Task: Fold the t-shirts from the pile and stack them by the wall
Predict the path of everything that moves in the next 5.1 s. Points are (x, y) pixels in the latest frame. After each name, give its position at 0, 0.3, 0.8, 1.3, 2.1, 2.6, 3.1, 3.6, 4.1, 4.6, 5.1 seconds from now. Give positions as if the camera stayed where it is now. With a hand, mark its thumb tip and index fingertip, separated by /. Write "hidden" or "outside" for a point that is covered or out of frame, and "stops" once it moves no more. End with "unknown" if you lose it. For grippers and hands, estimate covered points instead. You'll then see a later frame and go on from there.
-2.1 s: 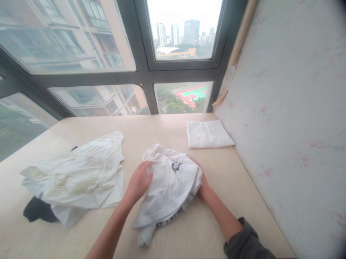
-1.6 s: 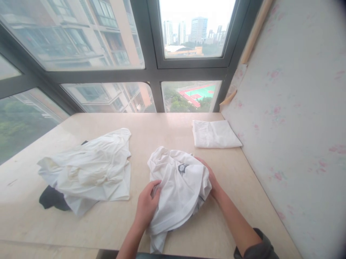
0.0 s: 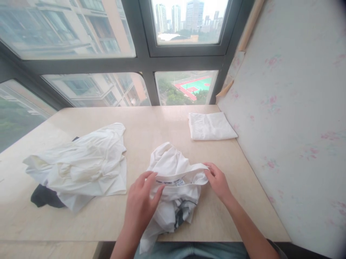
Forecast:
white t-shirt with cartoon mouse print: (174, 191) (174, 191) (173, 199) (167, 225) outside (176, 258) (178, 256) outside outside (213, 252) outside
left hand: (160, 187)/(157, 177) (155, 186)/(156, 181) (145, 185)/(144, 183) (135, 185)/(136, 187) unknown
right hand: (205, 170)/(202, 166) (213, 174)/(210, 174) (213, 175)/(211, 176) (211, 201)/(205, 191) unknown

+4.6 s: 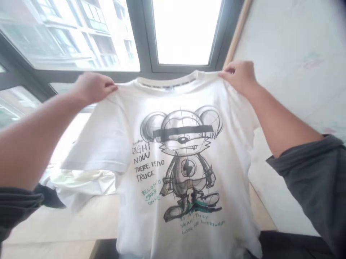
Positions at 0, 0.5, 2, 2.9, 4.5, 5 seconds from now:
white t-shirt with cartoon mouse print: (187, 180) (190, 181) (182, 193) (183, 205) (182, 207) (186, 226)
left hand: (117, 87)/(113, 88) (117, 67)/(115, 67) outside unknown
right hand: (221, 71)/(226, 71) (249, 62)/(247, 55) unknown

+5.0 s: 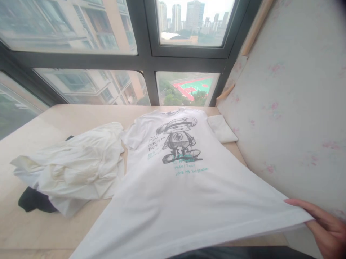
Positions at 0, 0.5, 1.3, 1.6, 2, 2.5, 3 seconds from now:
white t-shirt with cartoon mouse print: (179, 165) (182, 171) stops

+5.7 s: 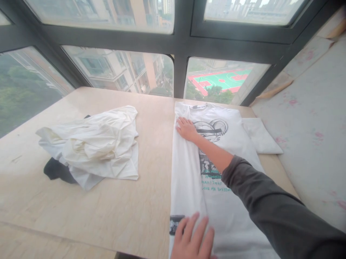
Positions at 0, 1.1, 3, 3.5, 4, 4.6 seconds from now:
white t-shirt with cartoon mouse print: (215, 174) (204, 173) (195, 171) (199, 168) (198, 168) (204, 164)
left hand: (218, 250)/(209, 225) (177, 236)/(181, 216) unknown
right hand: (177, 127)/(177, 121) (229, 118)/(224, 115) (242, 113)/(240, 114) (233, 120)/(231, 107) (238, 138)/(230, 126) (241, 135)/(236, 130)

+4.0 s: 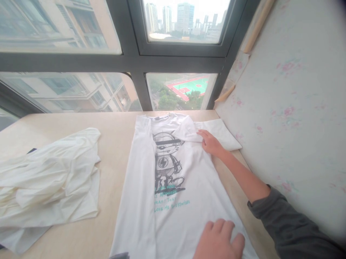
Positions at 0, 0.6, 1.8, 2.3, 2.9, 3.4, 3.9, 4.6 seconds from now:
white t-shirt with cartoon mouse print: (171, 183) (177, 177) (175, 177) (172, 182) (173, 185) (172, 186) (174, 192) (175, 192)
left hand: (243, 253)/(239, 245) (189, 118)/(185, 116) (199, 131)/(198, 124) (255, 243)/(249, 218) outside outside outside outside
right hand: (205, 143)/(196, 134) (206, 140)/(201, 137) (208, 137)/(202, 136) (206, 136)/(203, 138) (206, 136)/(204, 138) (205, 135)/(202, 132) outside outside

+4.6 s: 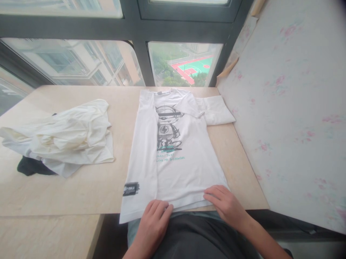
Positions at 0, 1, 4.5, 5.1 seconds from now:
white t-shirt with cartoon mouse print: (171, 149) (171, 149) (165, 153) (160, 151)
left hand: (166, 211)/(174, 208) (205, 203)/(207, 198) unknown
right hand: (215, 199)/(203, 198) (213, 141)/(210, 142) (168, 94)/(169, 91) (161, 115)/(159, 116)

